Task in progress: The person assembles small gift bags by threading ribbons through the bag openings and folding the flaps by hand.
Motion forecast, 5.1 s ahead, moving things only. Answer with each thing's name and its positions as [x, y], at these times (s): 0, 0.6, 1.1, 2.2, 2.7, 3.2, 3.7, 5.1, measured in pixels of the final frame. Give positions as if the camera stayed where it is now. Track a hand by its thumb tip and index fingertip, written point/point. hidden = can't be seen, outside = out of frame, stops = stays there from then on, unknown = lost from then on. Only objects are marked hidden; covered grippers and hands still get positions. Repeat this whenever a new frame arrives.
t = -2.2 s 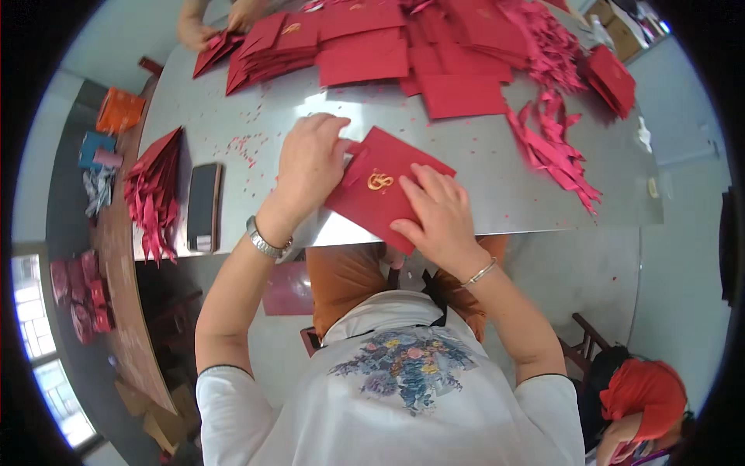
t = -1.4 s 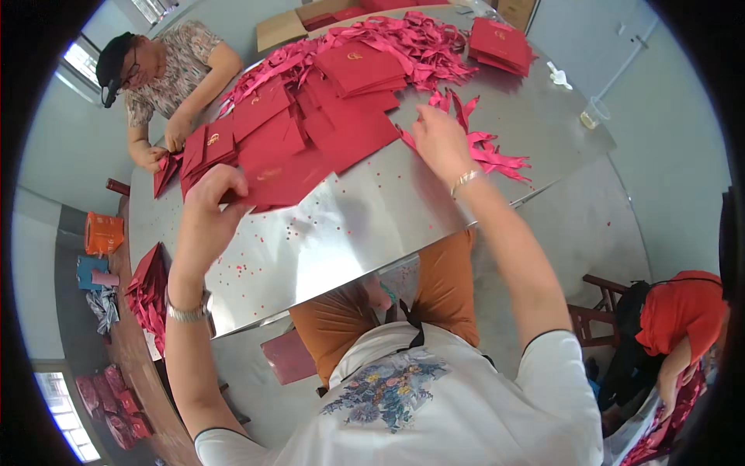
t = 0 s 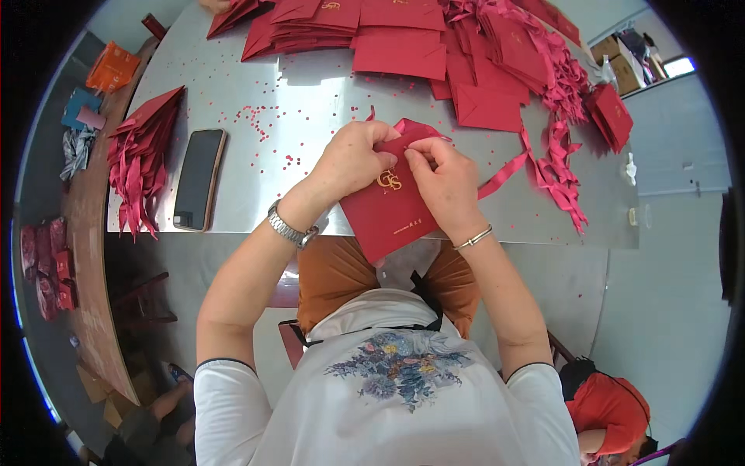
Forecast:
red gift bag with gold logo: [392, 198] [393, 204] [388, 213] [397, 192] [396, 191] [391, 195] [383, 198] [388, 183]
pink satin ribbon: [494, 183] [495, 177] [495, 178] [458, 179] [464, 178] [424, 158] [417, 154] [402, 129]
left hand: [393, 161]/[397, 145] [389, 161]/[396, 146] [389, 157]/[390, 157] [352, 163]/[348, 158] [351, 165]/[350, 160] [351, 172]/[353, 167] [351, 172]/[351, 164] [347, 170]/[341, 159]
right hand: [409, 153]/[415, 150] [398, 154]/[405, 139] [396, 176]/[405, 154] [496, 213]/[493, 191] [546, 242]/[521, 212] [387, 184]/[390, 185] [367, 176]/[376, 181] [363, 162]/[371, 163]

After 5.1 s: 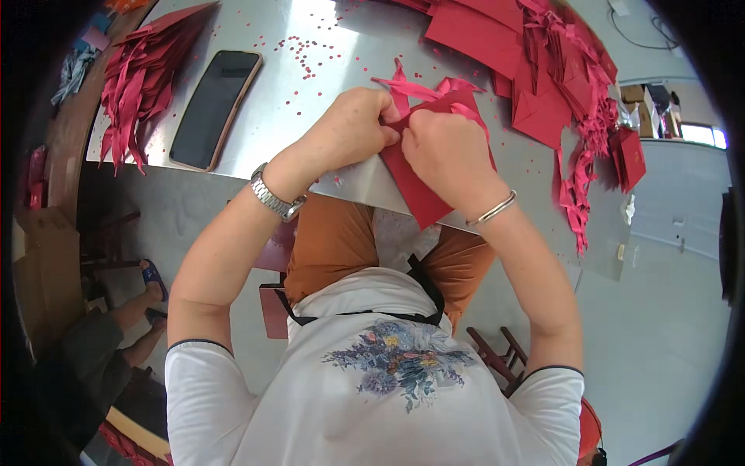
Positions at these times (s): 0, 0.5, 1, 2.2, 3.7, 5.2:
red gift bag with gold logo: [433, 163] [440, 156] [440, 156] [431, 148] [467, 166] [624, 165]
pink satin ribbon: [464, 113] [458, 110] [465, 117] [408, 119] [472, 122] [638, 161]
pink satin ribbon: hidden hidden hidden hidden [570, 181] [546, 164]
left hand: [392, 137]/[387, 124] [393, 136]/[390, 128] [403, 125]/[411, 124] [362, 62]/[375, 46] [407, 121]/[405, 103] [461, 166]/[472, 158]
right hand: [414, 134]/[420, 137] [406, 135]/[422, 115] [409, 143]/[431, 122] [419, 193]/[471, 140] [514, 184]/[514, 168] [553, 181]/[571, 166]

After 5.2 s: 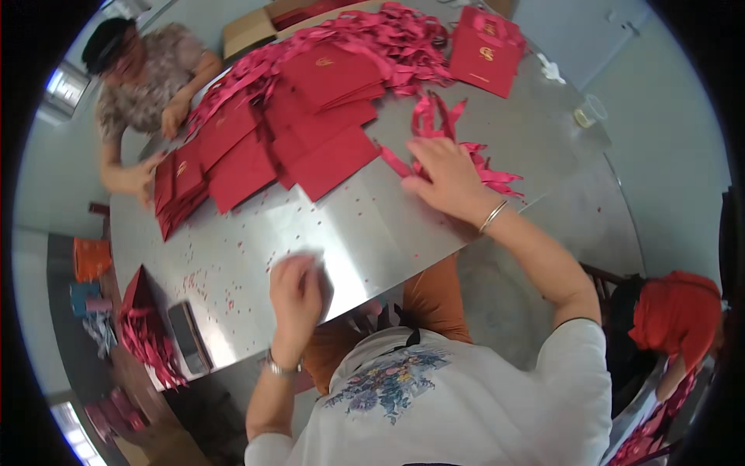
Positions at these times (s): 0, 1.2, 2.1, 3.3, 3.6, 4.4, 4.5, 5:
red gift bag with gold logo: [335, 162] [320, 252] [327, 287] stops
pink satin ribbon: [398, 164] [423, 195] [397, 223] [389, 224] [394, 219] [387, 225] [387, 224] [406, 223]
left hand: [311, 268]/[311, 257] [305, 229]/[290, 213] [311, 253]/[310, 242] [309, 252]/[305, 238] [308, 252]/[305, 237] [305, 253]/[305, 243] stops
right hand: [414, 174]/[417, 140] [343, 196]/[347, 189] [313, 249]/[316, 244] [310, 245]/[312, 243] [313, 238]/[314, 234] [310, 246]/[310, 244] [311, 248]/[310, 246] [304, 244]/[304, 232]

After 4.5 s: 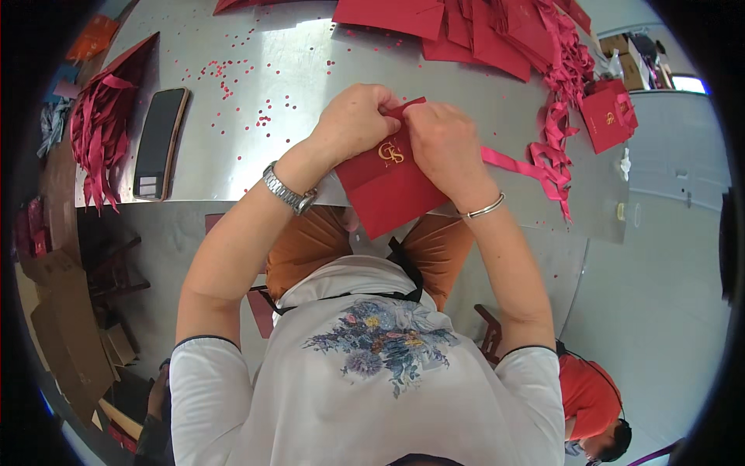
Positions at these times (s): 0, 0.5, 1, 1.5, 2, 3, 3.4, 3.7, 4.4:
red gift bag with gold logo: [392, 170] [396, 172] [391, 175] [389, 175] [394, 173] [386, 161] [388, 155] [388, 155] hidden
pink satin ribbon: [503, 162] [515, 174] [501, 176] [416, 127] [429, 130] [431, 136] [433, 143] [417, 136] hidden
left hand: [394, 123]/[395, 114] [397, 117]/[397, 108] [397, 115]/[402, 118] [320, 73]/[322, 69] [350, 140]/[346, 129] [339, 132]/[333, 123] [429, 204]/[448, 175] [428, 203]/[435, 192] [282, 271]/[280, 256]
right hand: [414, 123]/[415, 121] [406, 114]/[413, 104] [402, 125]/[415, 116] [406, 135]/[413, 112] [440, 150]/[451, 118] [502, 186]/[502, 181] [475, 210]/[475, 196] [434, 222]/[446, 193] [419, 132]/[414, 123]

